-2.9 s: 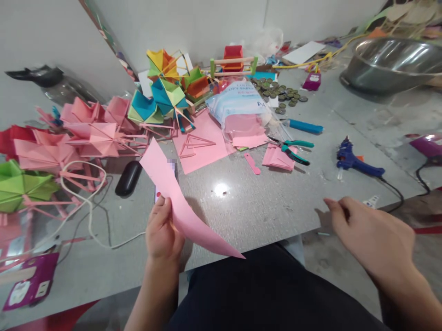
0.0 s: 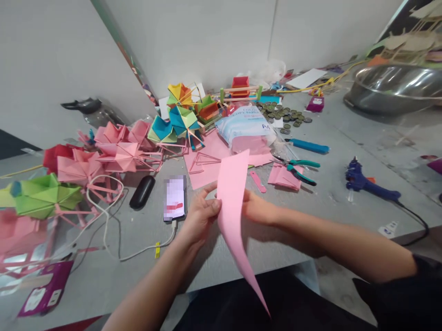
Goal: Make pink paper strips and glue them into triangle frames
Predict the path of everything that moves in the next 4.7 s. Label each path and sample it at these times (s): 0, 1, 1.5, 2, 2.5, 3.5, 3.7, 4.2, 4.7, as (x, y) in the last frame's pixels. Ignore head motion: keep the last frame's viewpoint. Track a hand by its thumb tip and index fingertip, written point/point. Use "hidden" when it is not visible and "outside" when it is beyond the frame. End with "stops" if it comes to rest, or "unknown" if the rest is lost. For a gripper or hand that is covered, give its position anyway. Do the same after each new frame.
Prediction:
pink paper sheet: (233, 216) (230, 211) (240, 223) (252, 249) (253, 248) (252, 247) (254, 248) (252, 247) (238, 228)
left hand: (225, 202)/(219, 186) (228, 197)/(224, 205) (202, 200)/(188, 187) (226, 214)/(225, 208) (226, 215)/(222, 196) (228, 216)/(226, 203) (228, 216)/(228, 207) (226, 216)/(227, 206) (219, 211)/(220, 201)
right hand: (217, 205)/(215, 207) (232, 191)/(221, 198) (245, 180)/(246, 167) (242, 208)/(237, 189) (246, 183)/(243, 175) (246, 187)/(246, 179) (247, 190)/(245, 178) (245, 196)/(240, 183) (242, 187)/(240, 186)

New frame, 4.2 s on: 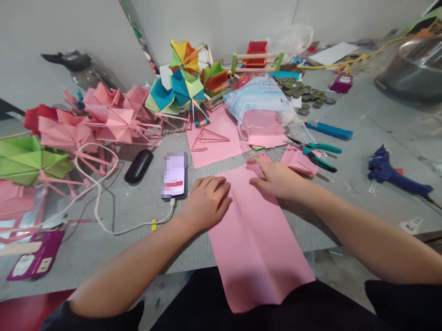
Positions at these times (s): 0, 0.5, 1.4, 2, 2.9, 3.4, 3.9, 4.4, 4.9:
pink paper sheet: (254, 232) (242, 211) (246, 208) (234, 206) (237, 208) (237, 207) (237, 208) (237, 206) (243, 212)
left hand: (229, 198)/(231, 188) (222, 191)/(224, 181) (229, 202)/(232, 189) (226, 196)/(226, 178) (225, 195)/(228, 176) (229, 198)/(230, 179) (230, 203)/(227, 181) (230, 222)/(233, 196) (231, 222)/(233, 196)
right hand: (252, 179)/(246, 165) (249, 168)/(246, 167) (256, 169)/(247, 170) (250, 168)/(249, 167) (253, 173)/(253, 175) (255, 186)/(257, 188) (258, 196)/(258, 191) (260, 206)/(259, 209) (266, 210)/(265, 212)

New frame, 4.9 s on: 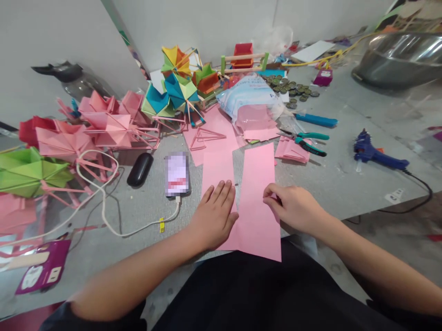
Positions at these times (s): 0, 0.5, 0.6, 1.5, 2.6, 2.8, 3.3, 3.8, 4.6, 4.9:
pink paper sheet: (245, 202) (258, 188) (260, 190) (279, 182) (284, 184) (285, 185) (284, 184) (282, 184) (274, 194) (252, 192)
pink paper half-sheet: hidden hidden hidden (218, 184) (228, 170) (223, 158) (224, 138) (225, 134) (226, 139) (226, 139)
left hand: (235, 212)/(235, 188) (240, 225)/(237, 198) (241, 227)/(238, 197) (245, 234)/(241, 197) (232, 223)/(245, 204) (225, 204)/(238, 188) (233, 169)/(242, 158) (228, 164)/(237, 149) (225, 192)/(237, 185) (231, 205)/(232, 203)
right hand: (266, 198)/(265, 200) (268, 187)/(267, 182) (266, 192)/(266, 184) (285, 200)/(284, 204) (299, 197)/(292, 199) (299, 196)/(292, 199) (298, 196)/(290, 199) (298, 196)/(290, 199) (281, 188)/(282, 191) (262, 183)/(262, 183)

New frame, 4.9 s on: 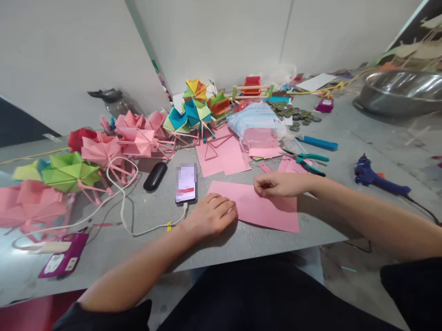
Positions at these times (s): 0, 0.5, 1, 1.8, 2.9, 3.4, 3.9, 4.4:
pink paper sheet: (254, 205) (255, 206) (258, 205) (249, 198) (246, 197) (245, 197) (248, 196) (250, 197)
left hand: (233, 215)/(235, 213) (240, 223)/(236, 217) (228, 214)/(230, 216) (229, 212)/(230, 216) (217, 208)/(212, 212) (210, 206)/(206, 212) (206, 206)/(203, 211) (226, 212)/(224, 214)
right hand: (263, 197)/(264, 197) (255, 190)/(256, 193) (257, 190)/(251, 192) (255, 215)/(259, 219) (267, 210)/(271, 215) unknown

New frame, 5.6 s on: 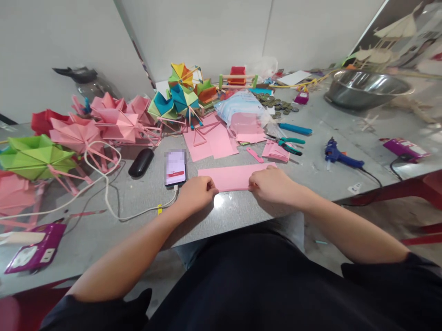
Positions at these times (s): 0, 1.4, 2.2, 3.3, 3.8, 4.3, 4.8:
left hand: (215, 190)/(213, 193) (244, 187)/(243, 190) (245, 188)/(243, 190) (247, 187)/(244, 190) (246, 188)/(244, 190) (245, 189)/(243, 191) (232, 190)/(229, 193)
right hand: (253, 186)/(254, 190) (262, 186)/(261, 187) (281, 183)/(281, 186) (250, 202)/(250, 187) (256, 201)/(259, 187) (274, 198)/(278, 185) (275, 197)/(278, 186)

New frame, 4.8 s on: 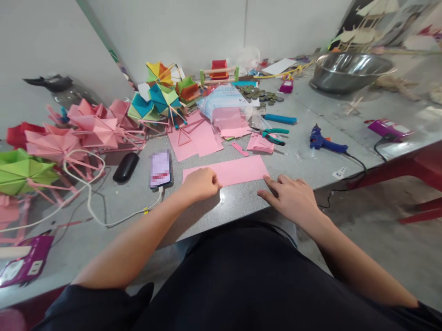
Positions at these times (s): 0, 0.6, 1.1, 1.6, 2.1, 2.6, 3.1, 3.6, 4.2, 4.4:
pink paper sheet: (226, 172) (226, 172) (226, 173) (226, 173) (224, 173) (225, 173) (228, 188) stops
left hand: (218, 187)/(215, 190) (196, 191)/(192, 196) (187, 192)/(184, 198) (188, 191)/(193, 192) (202, 190)/(202, 192) (204, 187)/(203, 189) (209, 208)/(207, 211) (210, 205)/(206, 211) (195, 209)/(191, 218) (191, 210)/(187, 219)
right hand: (260, 190)/(264, 178) (262, 188)/(264, 178) (264, 188)/(264, 179) (262, 186)/(264, 181) (237, 183)/(240, 185) (231, 184)/(233, 187) (235, 197)/(237, 201) (228, 197)/(233, 199) (240, 190)/(245, 193) (248, 187)/(251, 191)

